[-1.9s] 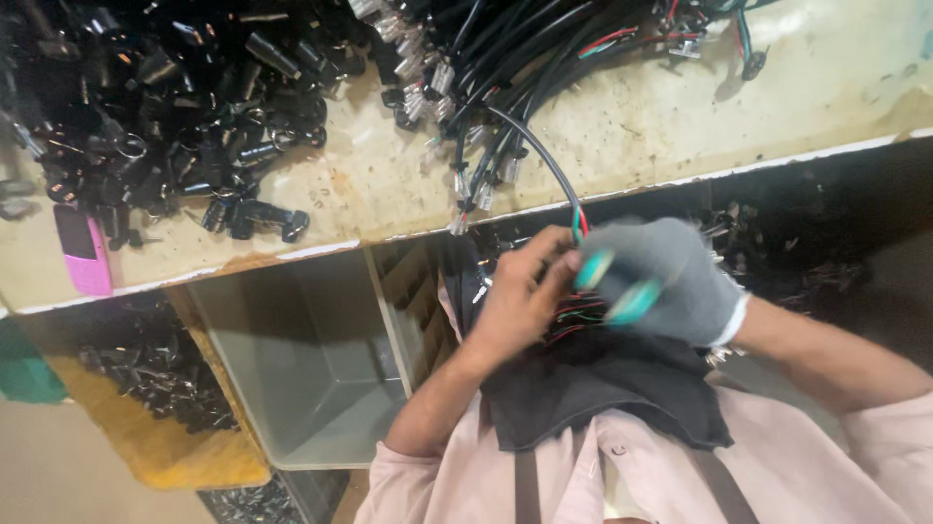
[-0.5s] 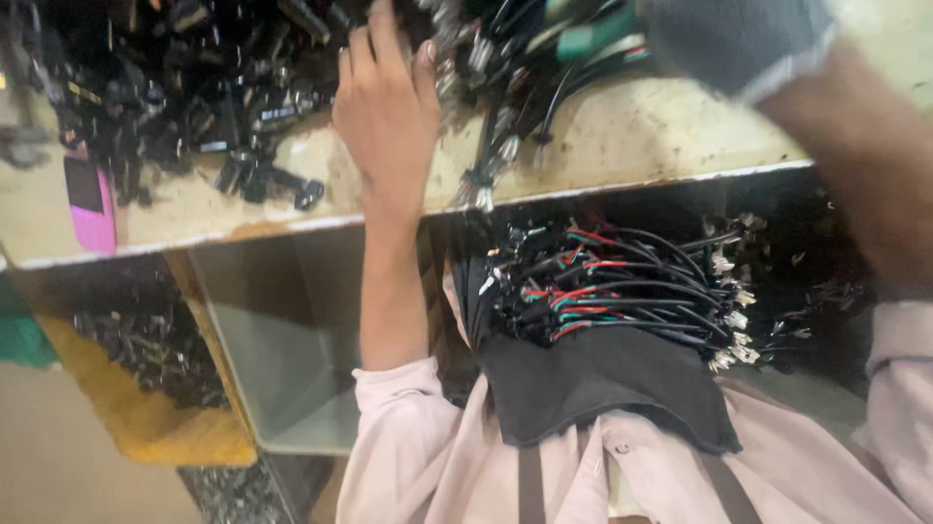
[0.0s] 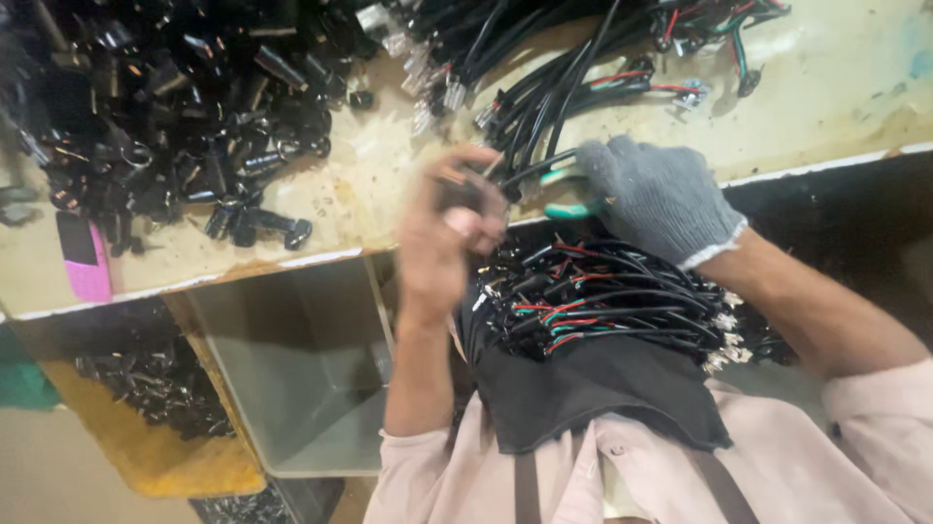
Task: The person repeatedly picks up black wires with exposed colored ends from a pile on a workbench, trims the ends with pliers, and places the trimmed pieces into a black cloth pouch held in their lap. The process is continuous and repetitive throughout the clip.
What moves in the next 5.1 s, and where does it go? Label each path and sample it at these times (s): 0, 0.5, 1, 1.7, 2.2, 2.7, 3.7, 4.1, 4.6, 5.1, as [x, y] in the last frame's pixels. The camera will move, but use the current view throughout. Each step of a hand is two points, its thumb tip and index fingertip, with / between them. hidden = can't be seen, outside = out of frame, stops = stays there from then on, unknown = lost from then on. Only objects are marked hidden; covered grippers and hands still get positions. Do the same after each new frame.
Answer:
teal-handled pliers: [569, 191] [632, 265] [761, 141] [630, 119] [587, 206] [629, 269] [762, 166] [717, 141] [683, 151] [709, 148]
black cable with colored wires: [532, 170] [486, 247] [522, 291] hidden hidden hidden hidden hidden hidden hidden
black cable with colored wires: hidden hidden hidden [556, 141] [545, 153] [561, 178] [545, 199] [538, 196] hidden hidden
black key switch barrel: [464, 195] [554, 268] [589, 307] hidden hidden hidden hidden hidden hidden hidden
black key switch barrel: hidden hidden hidden hidden [429, 209] [554, 265] [535, 303] [527, 300] hidden hidden
black key switch barrel: [277, 226] [277, 226] [277, 226] [277, 226] [277, 226] [277, 226] [277, 226] [277, 226] [277, 226] [305, 221]
left hand: [460, 214]/[477, 163] [573, 270]/[584, 235] [613, 318]/[619, 253] [319, 160]/[305, 113] [407, 228]/[428, 170] [571, 271]/[569, 235] [552, 320]/[560, 275] [535, 302]/[560, 228] [425, 289]/[434, 256] [326, 233]/[292, 202]
right hand: [602, 186]/[600, 166] [583, 271]/[584, 261] [624, 229]/[622, 206] [647, 102]/[650, 82] [614, 189]/[611, 151] [595, 283]/[583, 257] [598, 237]/[592, 225] [596, 170]/[589, 163] [692, 178]/[716, 153] [690, 151]/[706, 101]

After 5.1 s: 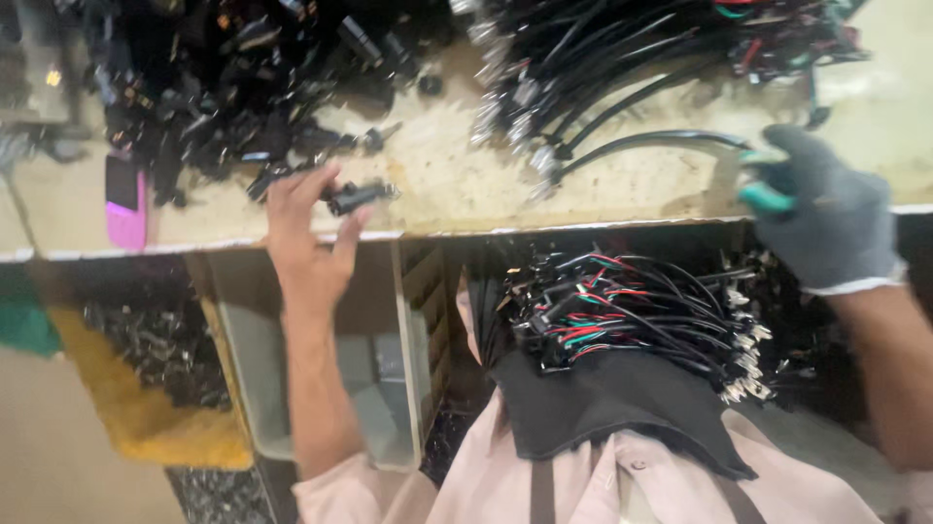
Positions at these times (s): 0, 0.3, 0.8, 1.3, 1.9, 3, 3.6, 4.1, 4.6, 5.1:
teal-handled pliers: [764, 180] [879, 166] [691, 279] [788, 167] [666, 228] [754, 171] [621, 329] [798, 206] [601, 27] [676, 198]
black cable with colored wires: [656, 138] [682, 133] [559, 185] [604, 215] hidden hidden hidden hidden hidden hidden
black cable with colored wires: hidden hidden hidden hidden [609, 107] [617, 91] [576, 158] [579, 172] [717, 347] hidden
black key switch barrel: [357, 196] [617, 289] [601, 274] [617, 310] hidden hidden hidden hidden hidden hidden
black key switch barrel: hidden hidden hidden hidden hidden [505, 245] [587, 276] [587, 293] [518, 292] hidden
left hand: [372, 212]/[347, 177] [641, 315]/[653, 271] [626, 288]/[629, 249] [634, 322]/[630, 244] [371, 106]/[379, 60] [529, 231]/[521, 205] [616, 287]/[628, 250] [615, 311]/[613, 269] [558, 331]/[591, 282] [410, 132]/[376, 92]
right hand: [743, 182]/[769, 134] [754, 191]/[775, 166] [656, 258]/[655, 247] [646, 220]/[640, 205] [687, 202]/[689, 200] [703, 165]/[711, 166] [619, 292]/[626, 270] [616, 239]/[619, 227] [641, 37]/[654, 43] [686, 207]/[692, 172]

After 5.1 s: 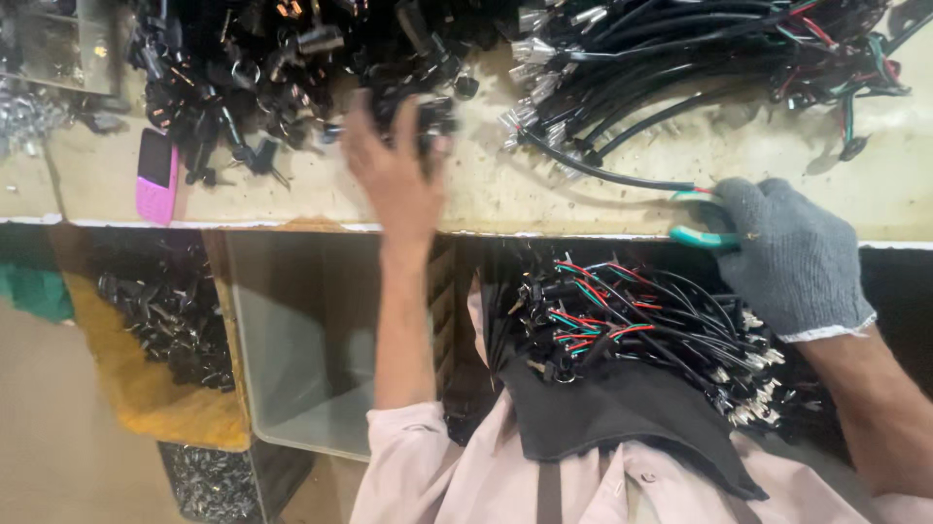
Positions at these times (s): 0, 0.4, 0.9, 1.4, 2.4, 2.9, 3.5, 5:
teal-handled pliers: [703, 218] [732, 197] [691, 216] [702, 217] [657, 364] [885, 321] [676, 365] [805, 104]
black cable with colored wires: [609, 175] [644, 169] [627, 167] [634, 176] [575, 219] [573, 205] [583, 212] hidden
black key switch barrel: hidden hidden hidden hidden [620, 286] [622, 292] [627, 304] hidden
left hand: [441, 132]/[411, 91] [417, 107]/[407, 80] [545, 102]/[545, 75] [566, 142]/[590, 97] [637, 286]/[658, 272] [640, 288]/[655, 274] [652, 304]/[657, 295] [497, 254]/[503, 214]
right hand: [711, 229]/[721, 194] [720, 216]/[727, 175] [701, 216]/[725, 190] [701, 217]/[727, 193] [664, 327]/[643, 298] [697, 276]/[710, 282] [659, 342]/[655, 314] [824, 118]/[836, 94]

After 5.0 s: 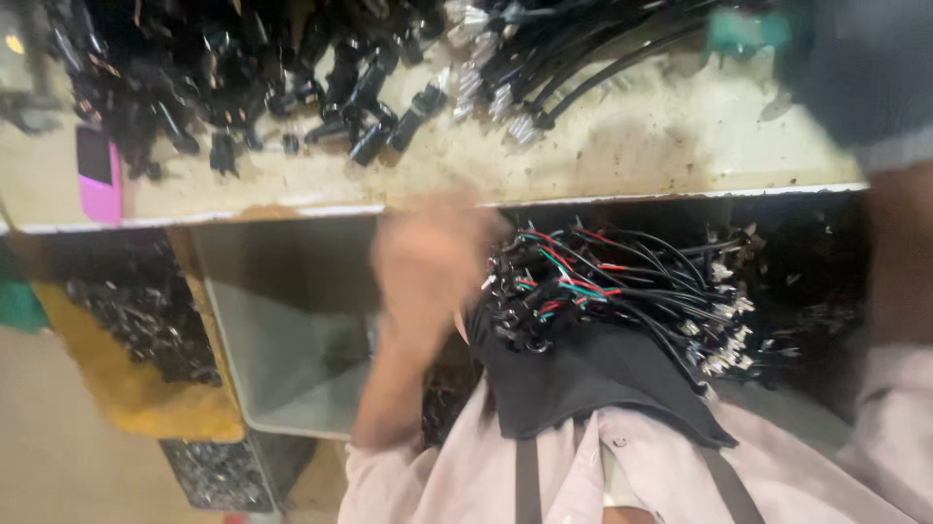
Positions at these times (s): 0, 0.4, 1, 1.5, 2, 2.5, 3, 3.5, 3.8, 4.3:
teal-handled pliers: [746, 35] [693, 22] [657, 183] [665, 262] [810, 134] [632, 214] [733, 273] [882, 280] [692, 127] [630, 198]
black cable with colored wires: hidden hidden [582, 123] [526, 175] [556, 200] hidden hidden hidden hidden hidden
black cable with colored wires: hidden hidden hidden hidden hidden [563, 121] [563, 146] [541, 186] [571, 170] hidden
black key switch barrel: [414, 119] [439, 124] [527, 227] [586, 243] [614, 279] hidden hidden hidden hidden hidden
black key switch barrel: [372, 138] [372, 138] [372, 138] [372, 138] [372, 138] [415, 118] [622, 193] [648, 236] hidden hidden
left hand: [458, 224]/[459, 181] [439, 158]/[416, 118] [557, 228]/[526, 182] [608, 250]/[613, 215] [610, 298]/[621, 235] [424, 145]/[396, 115] [595, 246]/[608, 207] [603, 276]/[609, 239] [561, 300]/[602, 224] [365, 136]/[334, 123]
right hand: [766, 49]/[776, 21] [743, 53]/[728, 14] [676, 184]/[687, 164] [633, 251]/[628, 238] [676, 176]/[684, 163] [658, 200]/[662, 184] [658, 236]/[662, 235] [679, 238]/[677, 229] [665, 115]/[692, 107] [649, 192]/[655, 173]

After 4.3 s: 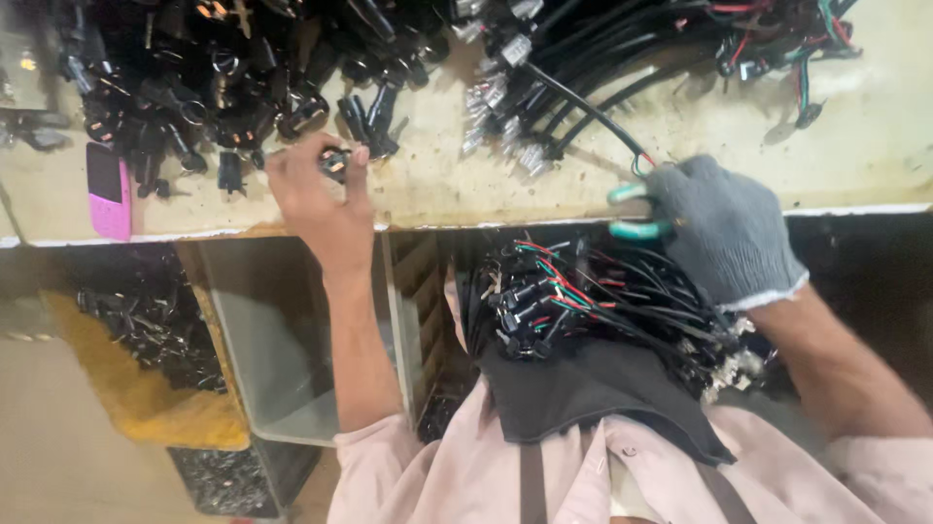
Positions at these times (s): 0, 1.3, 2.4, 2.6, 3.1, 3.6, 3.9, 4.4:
teal-handled pliers: [634, 213] [691, 103] [693, 175] [671, 195] [778, 199] [693, 258] [692, 255] [872, 298]
black cable with colored wires: [586, 109] [563, 208] hidden hidden hidden hidden hidden hidden
black cable with colored wires: hidden hidden [631, 77] [622, 82] [647, 101] [583, 164] [585, 160] [565, 186]
black key switch barrel: [335, 162] [575, 320] hidden hidden hidden hidden hidden hidden
black key switch barrel: [382, 114] [382, 114] [447, 206] [548, 247] [584, 253] [593, 268] [595, 265] [573, 290]
left hand: [370, 153]/[339, 140] [621, 344]/[660, 263] [489, 201]/[444, 158] [579, 260]/[577, 220] [599, 264]/[612, 233] [601, 270]/[611, 239] [603, 280]/[602, 243] [589, 302]/[599, 273]
right hand: [653, 207]/[658, 188] [620, 122]/[631, 103] [691, 189]/[704, 153] [674, 198]/[695, 163] [672, 223]/[679, 198] [625, 275]/[626, 258] [621, 287]/[627, 250] [687, 292]/[675, 253]

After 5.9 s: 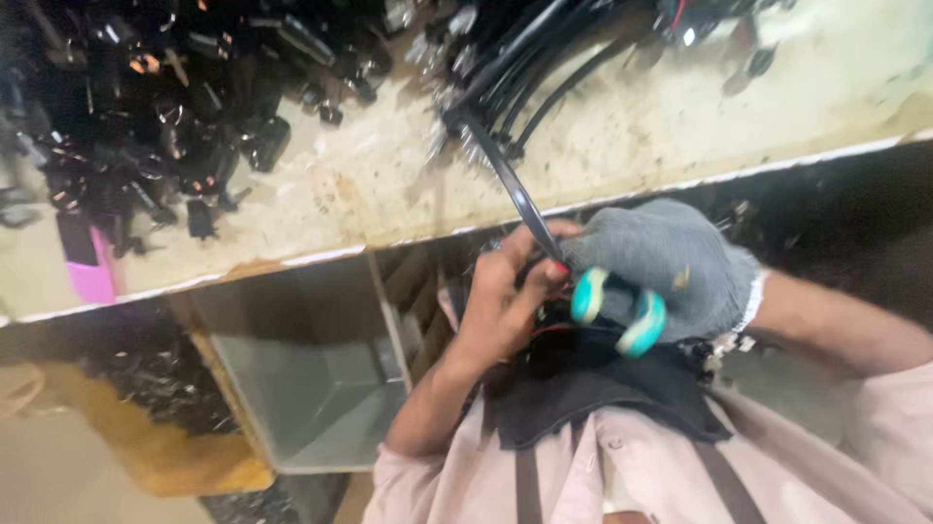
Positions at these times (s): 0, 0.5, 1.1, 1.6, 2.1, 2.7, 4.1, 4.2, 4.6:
teal-handled pliers: [615, 310] [851, 179] [679, 60] outside [573, 132] [624, 125] [787, 165] [779, 121] [727, 54]
black cable with colored wires: [510, 186] [538, 193] [638, 277] hidden hidden hidden hidden hidden hidden
black cable with colored wires: hidden hidden hidden hidden hidden [594, 13] [562, 161] [567, 173] [628, 262]
black key switch barrel: [536, 268] [555, 293] hidden hidden hidden hidden hidden hidden hidden
black key switch barrel: hidden hidden hidden hidden hidden [288, 128] [550, 270] [542, 274] [488, 295]
pink mobile phone: [86, 258] [86, 258] [86, 258] [62, 274] [84, 256] stops
left hand: [565, 261]/[572, 235] [591, 301]/[580, 238] [642, 337]/[652, 287] [93, 111]/outside [233, 112]/[193, 101] [317, 112]/[261, 105] [576, 279]/[561, 243] [569, 283]/[575, 226] [560, 317]/[582, 274]
right hand: [597, 295]/[581, 256] [651, 230]/[630, 218] [534, 10]/[526, 18] [592, 31]/outside [597, 116]/[598, 112] [633, 123]/[651, 82] [687, 223]/[683, 233] [657, 166]/[654, 193] [685, 51]/[679, 17]

